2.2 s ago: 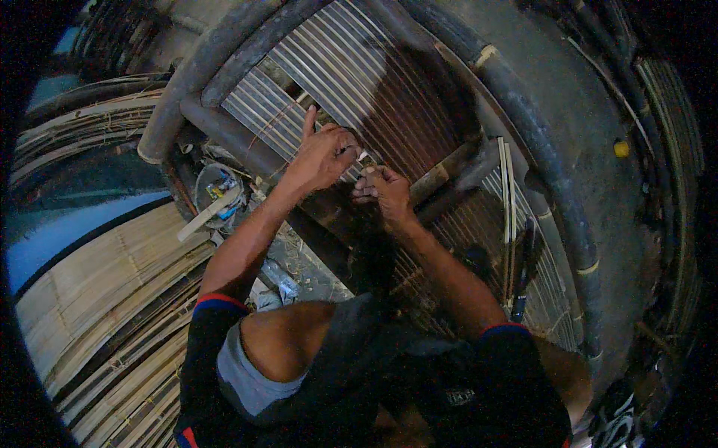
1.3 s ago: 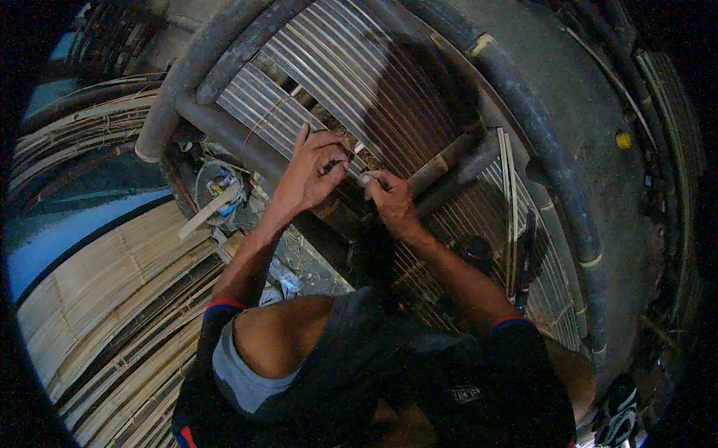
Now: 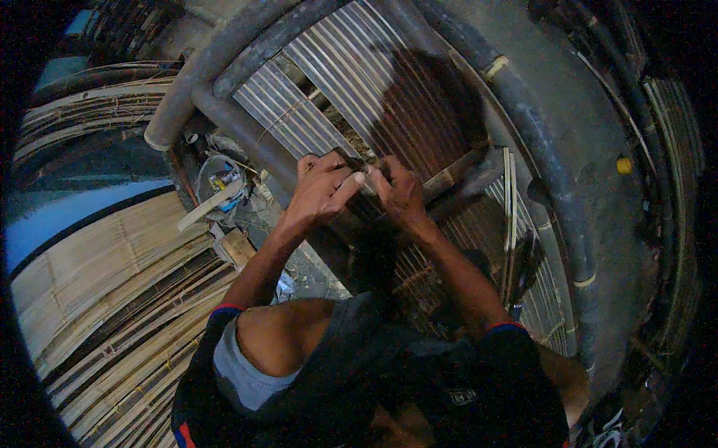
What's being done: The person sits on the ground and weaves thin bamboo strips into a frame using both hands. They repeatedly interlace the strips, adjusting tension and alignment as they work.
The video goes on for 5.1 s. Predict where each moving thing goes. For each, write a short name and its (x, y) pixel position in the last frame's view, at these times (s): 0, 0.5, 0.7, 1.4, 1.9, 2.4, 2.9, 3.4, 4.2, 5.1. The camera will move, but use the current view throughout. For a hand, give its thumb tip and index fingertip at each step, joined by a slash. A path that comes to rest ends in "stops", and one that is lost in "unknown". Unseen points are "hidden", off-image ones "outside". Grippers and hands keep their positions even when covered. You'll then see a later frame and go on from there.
thin brown binding strip: (366, 175) (285, 194) (270, 218) (375, 186) (383, 171) (384, 195) (383, 174) (403, 169) (374, 160) (375, 161)
left hand: (359, 182)/(354, 177) (178, 185)/(209, 149) (128, 247)/(118, 224) (343, 185)/(343, 165) (368, 178)/(365, 153) (372, 204)/(379, 188) (351, 160)/(362, 135) (357, 160)/(357, 144) (376, 146)/(369, 144) (369, 159)/(369, 145)
right hand: (373, 177)/(377, 168) (314, 219)/(321, 184) (308, 224)/(311, 207) (375, 212)/(386, 210) (420, 147)/(408, 157) (404, 172)/(393, 188) (402, 191)/(403, 182) (438, 167)/(432, 169) (368, 165)/(365, 163) (376, 173)/(384, 166)

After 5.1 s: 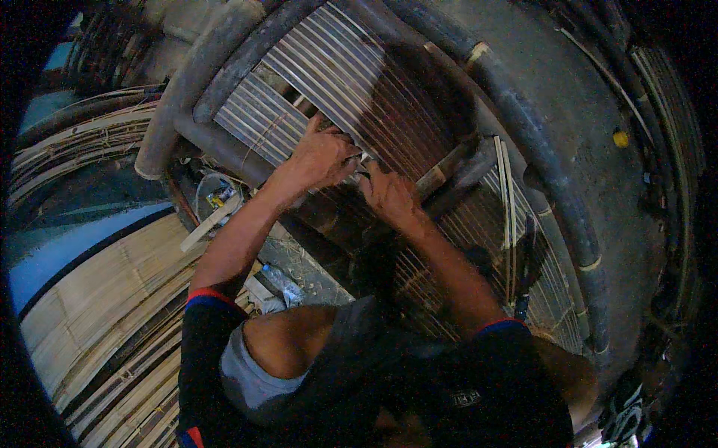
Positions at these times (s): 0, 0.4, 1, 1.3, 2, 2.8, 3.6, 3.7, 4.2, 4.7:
thin brown binding strip: (361, 166) (368, 169) (363, 164) (331, 189) (274, 245) (319, 211) (371, 170) (372, 183) (365, 194) hidden
left hand: (354, 166)/(353, 151) (349, 161)/(351, 148) (361, 170)/(357, 159) (305, 158)/(337, 169) (224, 196)/(294, 182) (247, 213)/(241, 204) (362, 180)/(363, 158) (373, 196)/(374, 176) (363, 212)/(370, 194) (319, 211)/(317, 189)
right hand: (364, 178)/(372, 170) (376, 170)/(379, 175) (358, 166)/(369, 158) (318, 190)/(329, 157) (279, 288)/(276, 281) (385, 213)/(396, 203) (397, 147)/(386, 166) (391, 155)/(388, 179) (360, 183)/(363, 177) (278, 139)/(275, 126)

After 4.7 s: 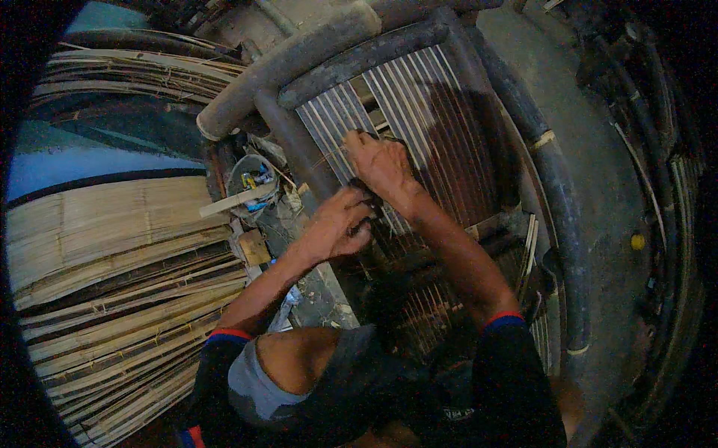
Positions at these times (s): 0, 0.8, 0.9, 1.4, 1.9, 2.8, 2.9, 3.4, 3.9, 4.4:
thin brown binding strip: (334, 152) (374, 128) (377, 126) (375, 136) (377, 136) (396, 131) (389, 133) (327, 158) (300, 214) (375, 162)
left hand: (365, 231)/(371, 211) (387, 112)/(368, 116) (389, 113)/(369, 112) (403, 123)/(366, 128) (406, 126)/(367, 128) (391, 128)/(385, 127) (386, 131)/(381, 126) (293, 109)/(351, 115) (158, 245)/(153, 253) (365, 146)/(373, 120)
right hand: (350, 151)/(351, 138) (367, 135)/(366, 133) (366, 125)/(365, 125) (377, 110)/(368, 115) (376, 116)/(366, 126) (382, 131)/(374, 136) (375, 138)/(368, 142) (298, 179)/(315, 125) (367, 190)/(383, 173) (386, 180)/(382, 172)

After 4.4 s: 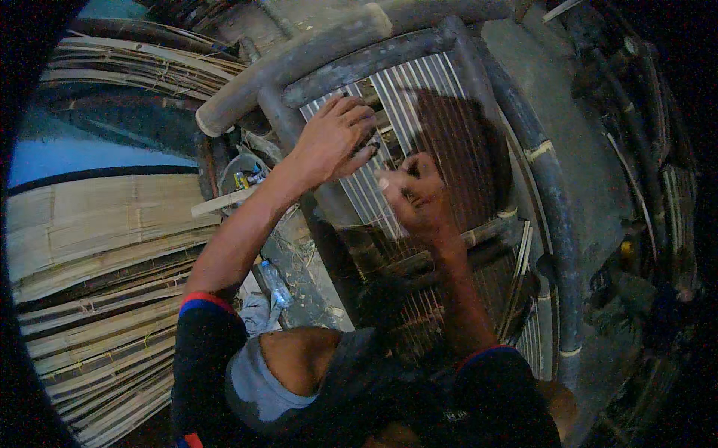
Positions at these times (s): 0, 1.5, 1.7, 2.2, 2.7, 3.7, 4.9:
thin brown binding strip: (379, 166) (396, 175) (399, 178) (461, 163) (488, 152) (382, 131) (388, 139)
left hand: (367, 149)/(376, 124) (372, 130)/(387, 108) (379, 126)/(385, 110) (378, 129)/(380, 120) (369, 130)/(381, 119) (397, 110)/(380, 117) (400, 131)/(374, 132)
right hand: (389, 184)/(384, 176) (424, 223)/(426, 223) (420, 225)/(423, 224) (508, 183)/(495, 196) (539, 166)/(529, 179) (367, 147)/(368, 145) (375, 149)/(378, 153)

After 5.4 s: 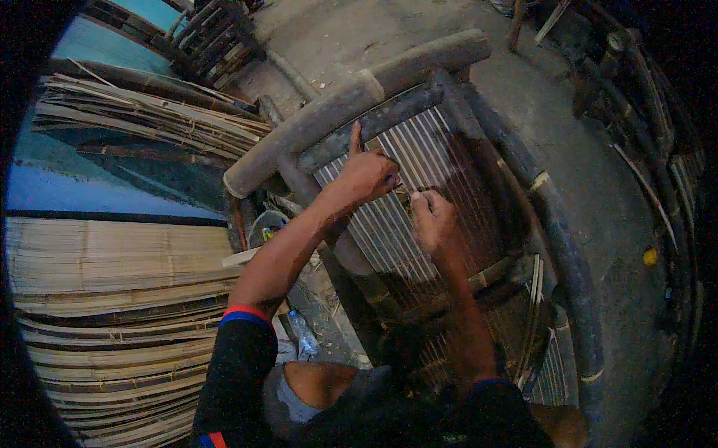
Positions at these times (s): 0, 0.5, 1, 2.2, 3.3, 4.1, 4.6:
thin brown binding strip: (408, 190) (402, 190) (401, 179) (388, 216) (352, 200) (382, 215) (382, 215)
left hand: (398, 184)/(387, 177) (401, 190)/(395, 190) (392, 186)/(387, 181) (381, 189)/(389, 175) (376, 183)/(393, 172) (422, 253)/(427, 239) (419, 253)/(423, 237)
right hand: (416, 197)/(415, 209) (405, 194)/(396, 196) (391, 189)/(401, 177) (391, 235)/(392, 229) (345, 220)/(350, 219) (455, 261)/(458, 257) (543, 369)/(547, 365)

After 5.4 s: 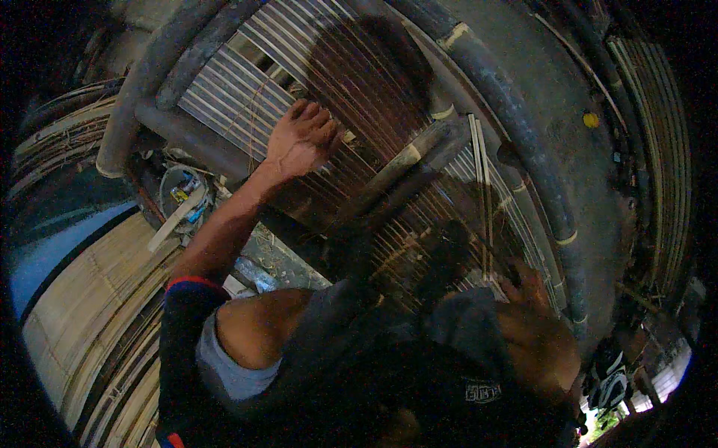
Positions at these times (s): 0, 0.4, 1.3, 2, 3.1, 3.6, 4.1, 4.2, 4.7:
thin brown binding strip: hidden (391, 176) (373, 168) hidden (352, 154) (397, 88) (330, 141) (332, 140) (340, 146)
left hand: (338, 133)/(332, 128) (338, 129)/(330, 128) (336, 133)/(328, 128) (312, 156)/(329, 124) (352, 121)/(338, 123) (339, 116)/(322, 125) (334, 123)/(318, 117) (345, 122)/(325, 112) (352, 130)/(336, 124)
right hand: (506, 266)/(511, 250) (429, 227)/(425, 199) (399, 209)/(396, 183) (502, 280)/(513, 264) (357, 195)/(363, 151) (451, 66)/(448, 59) (323, 139)/(321, 143) (328, 131)/(324, 142) (338, 133)/(334, 142)

